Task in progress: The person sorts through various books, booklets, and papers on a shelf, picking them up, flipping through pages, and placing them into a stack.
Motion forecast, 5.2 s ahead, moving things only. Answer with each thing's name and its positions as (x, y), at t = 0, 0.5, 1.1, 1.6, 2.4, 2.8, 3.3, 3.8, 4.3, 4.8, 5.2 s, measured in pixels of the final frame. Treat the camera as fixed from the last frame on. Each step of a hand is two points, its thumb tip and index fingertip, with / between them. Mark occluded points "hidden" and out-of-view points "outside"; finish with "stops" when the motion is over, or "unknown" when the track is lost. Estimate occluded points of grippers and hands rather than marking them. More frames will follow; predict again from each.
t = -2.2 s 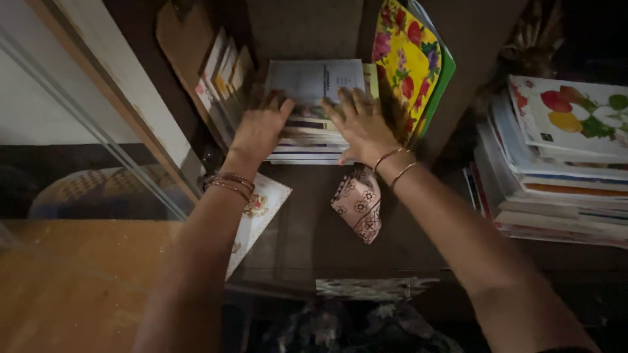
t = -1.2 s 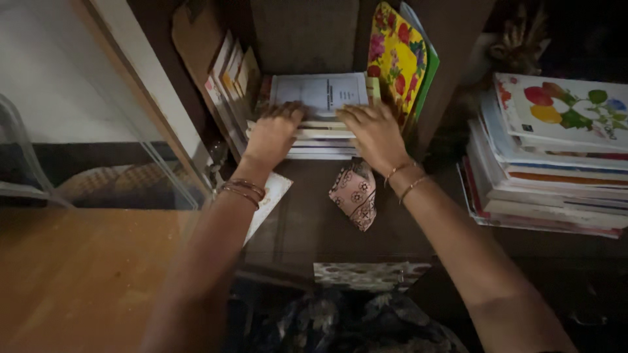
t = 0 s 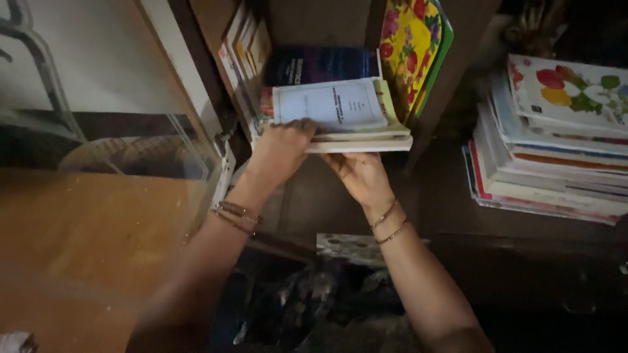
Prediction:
thin pale blue booklet: (329, 106) (323, 159) stops
small stack of green illustrated books: (336, 133) (330, 177) (324, 189) (326, 184) stops
pink patterned cloth: hidden hidden hidden (440, 161) (335, 154) (337, 160) (342, 161) (344, 158) (345, 158) (345, 154) (343, 153)
white decorated envelope: (262, 173) (262, 173) (262, 173) (262, 173) (263, 164) (264, 198) (224, 88) (235, 76) (240, 79) (247, 94) (236, 84)
left hand: (303, 146)/(306, 133) (298, 198)/(305, 176) (299, 195)/(307, 177) (322, 216)/(316, 180) (266, 164)/(263, 157) (270, 165)/(261, 165) (225, 95)/(209, 84) (234, 96)/(227, 95) (246, 99)/(236, 98) (249, 118)/(251, 120) (247, 123)/(246, 133)
right hand: (346, 148)/(338, 132) (346, 194)/(347, 189) (387, 196)/(388, 184) (475, 170)/(482, 169) (329, 183)/(332, 158) (336, 189)/(338, 165) stops

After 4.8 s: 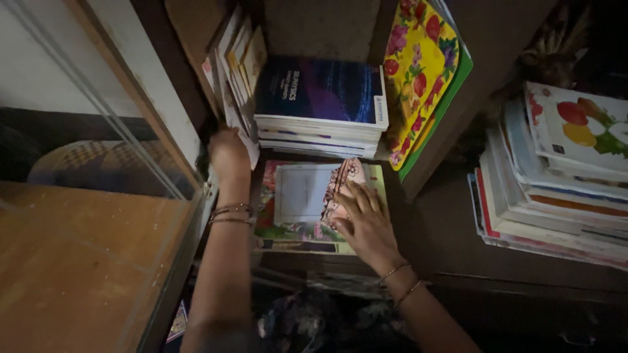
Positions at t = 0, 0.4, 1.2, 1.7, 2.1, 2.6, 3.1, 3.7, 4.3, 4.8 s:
pink patterned cloth: (342, 186) (340, 185) (343, 184) (343, 184) (295, 182) (346, 177) (334, 174) (293, 186) (298, 181) (360, 185)
white decorated envelope: (231, 106) (219, 96) (222, 87) (223, 109) stops
left hand: (233, 130)/(235, 132) (230, 138)/(229, 147) (257, 141)/(254, 142) (289, 197)/(280, 172) stops
right hand: (333, 220)/(337, 192) (333, 219)/(335, 192) (335, 220)/(339, 193) (329, 212)/(334, 182) (293, 196)/(285, 177) (325, 203)/(330, 182) (322, 196)/(320, 178) (296, 199)/(286, 182) (299, 204)/(291, 187) (354, 203)/(348, 183)

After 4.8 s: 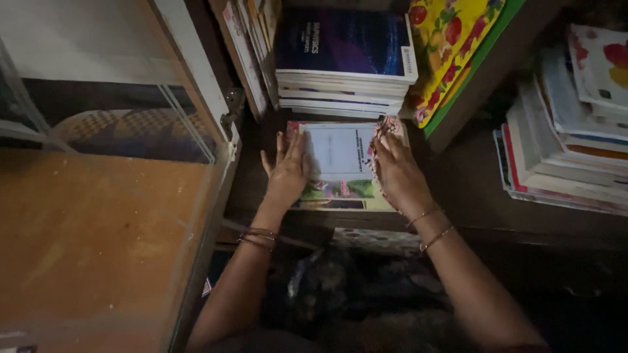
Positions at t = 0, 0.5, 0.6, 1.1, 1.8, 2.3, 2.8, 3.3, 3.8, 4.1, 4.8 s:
thin pale blue booklet: (349, 151) (349, 151) (349, 151) (349, 151) (349, 151) (349, 151) (348, 157) (371, 153) (402, 174) (378, 183) (356, 172)
pink patterned cloth: (385, 142) (321, 141) (352, 133) (328, 144) (371, 139) (362, 130) (385, 145) (415, 152) (423, 152) (426, 145) (339, 139)
left hand: (306, 157)/(300, 133) (305, 158)/(299, 134) (306, 158)/(300, 134) (305, 159)/(300, 134) (306, 158)/(300, 135) (303, 156)/(291, 131) (321, 150)/(303, 127) (313, 139)/(309, 116) (326, 161)/(348, 161) (319, 204)/(320, 191) (318, 182)/(315, 178)
right hand: (378, 161)/(372, 140) (330, 160)/(315, 140) (349, 154)/(335, 139) (323, 170)/(319, 148) (358, 163)/(358, 145) (355, 152)/(343, 134) (378, 155)/(381, 133) (425, 150)/(434, 129) (431, 155)/(448, 134) (428, 152)/(442, 130) (334, 167)/(329, 145)

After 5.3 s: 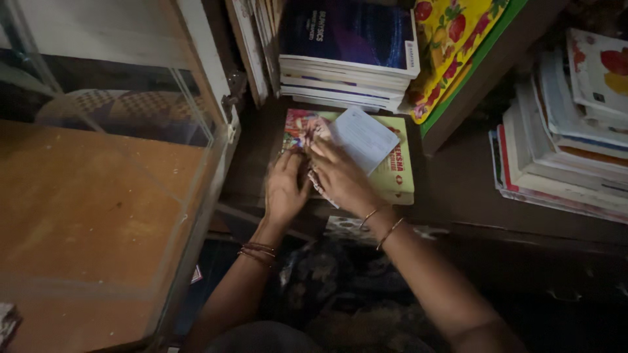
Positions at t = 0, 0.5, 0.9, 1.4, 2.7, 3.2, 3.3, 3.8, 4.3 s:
thin pale blue booklet: (353, 150) (347, 158) (351, 150) (348, 156) (343, 159) (358, 151) (358, 152) (355, 156) (351, 163)
pink patterned cloth: (317, 147) (349, 128) (311, 180) (377, 136) (373, 125) (324, 147) (319, 150) (315, 199) (397, 145)
left hand: (308, 175)/(304, 156) (307, 175)/(301, 156) (299, 172)/(294, 148) (309, 169)/(314, 144) (320, 181)/(322, 153) (318, 178)/(314, 145) (317, 180)/(310, 142) (301, 170)/(291, 136) (319, 176)/(319, 151)
right hand: (316, 169)/(313, 149) (334, 150)/(336, 133) (317, 195)/(306, 171) (373, 149)/(366, 132) (380, 140)/(374, 113) (326, 172)/(324, 145) (322, 173)/(320, 148) (313, 193)/(309, 184) (411, 133)/(396, 117)

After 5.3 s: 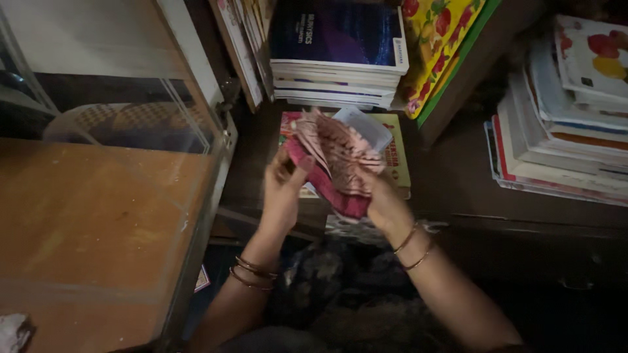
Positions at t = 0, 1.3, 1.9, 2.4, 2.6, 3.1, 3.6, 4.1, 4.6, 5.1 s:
thin pale blue booklet: (360, 127) (360, 127) (376, 167) (376, 133) (367, 156) (383, 143) (355, 156) (348, 155) (357, 154) (349, 159)
pink patterned cloth: (334, 162) (315, 173) (508, 131) (523, 160) (513, 145) (337, 147) (337, 137) (370, 134) (316, 143) (349, 132)
left hand: (311, 161)/(305, 150) (279, 166)/(269, 139) (335, 212)/(348, 164) (318, 121)/(318, 110) (303, 134)/(294, 120) (299, 155)/(297, 122) (298, 153)/(296, 124) (300, 159)/(298, 125) (298, 152)/(291, 123) (300, 155)/(293, 123)
right hand: (354, 164)/(344, 156) (330, 216)/(308, 197) (557, 128)/(538, 112) (573, 156)/(558, 140) (532, 147)/(526, 132) (325, 196)/(320, 179) (329, 170)/(326, 156) (349, 156)/(343, 133) (328, 168)/(309, 157) (365, 154)/(336, 135)

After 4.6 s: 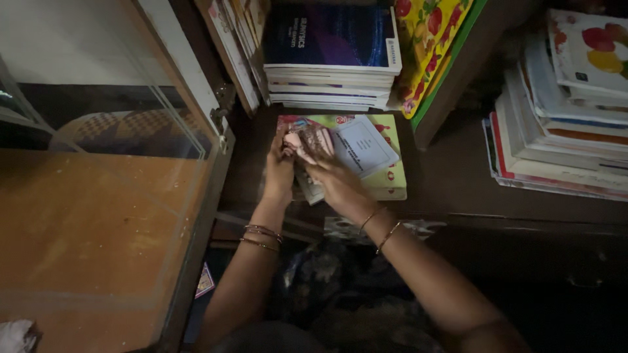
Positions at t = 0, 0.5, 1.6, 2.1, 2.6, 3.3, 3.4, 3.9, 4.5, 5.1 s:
thin pale blue booklet: (348, 155) (339, 162) (351, 153) (342, 159) (338, 158) (348, 154) (347, 153) (342, 158) (341, 155) (397, 144)
pink patterned cloth: (312, 145) (345, 133) (326, 168) (356, 146) (316, 121) (316, 158) (307, 160) (395, 164) (420, 183) (432, 204)
left hand: (295, 154)/(287, 126) (297, 157)/(289, 126) (295, 162)/(297, 125) (297, 157)/(296, 126) (291, 158)/(281, 122) (280, 134)/(290, 124) (272, 130)/(290, 122) (306, 154)/(306, 135) (304, 149)/(298, 131) (357, 130)/(349, 105)
right hand: (325, 170)/(305, 159) (362, 154)/(332, 137) (343, 199)/(316, 182) (363, 176)/(344, 161) (326, 137)/(302, 117) (314, 188)/(300, 164) (301, 195)/(291, 172) (408, 193)/(380, 174) (402, 163)/(410, 133) (444, 138)/(445, 127)

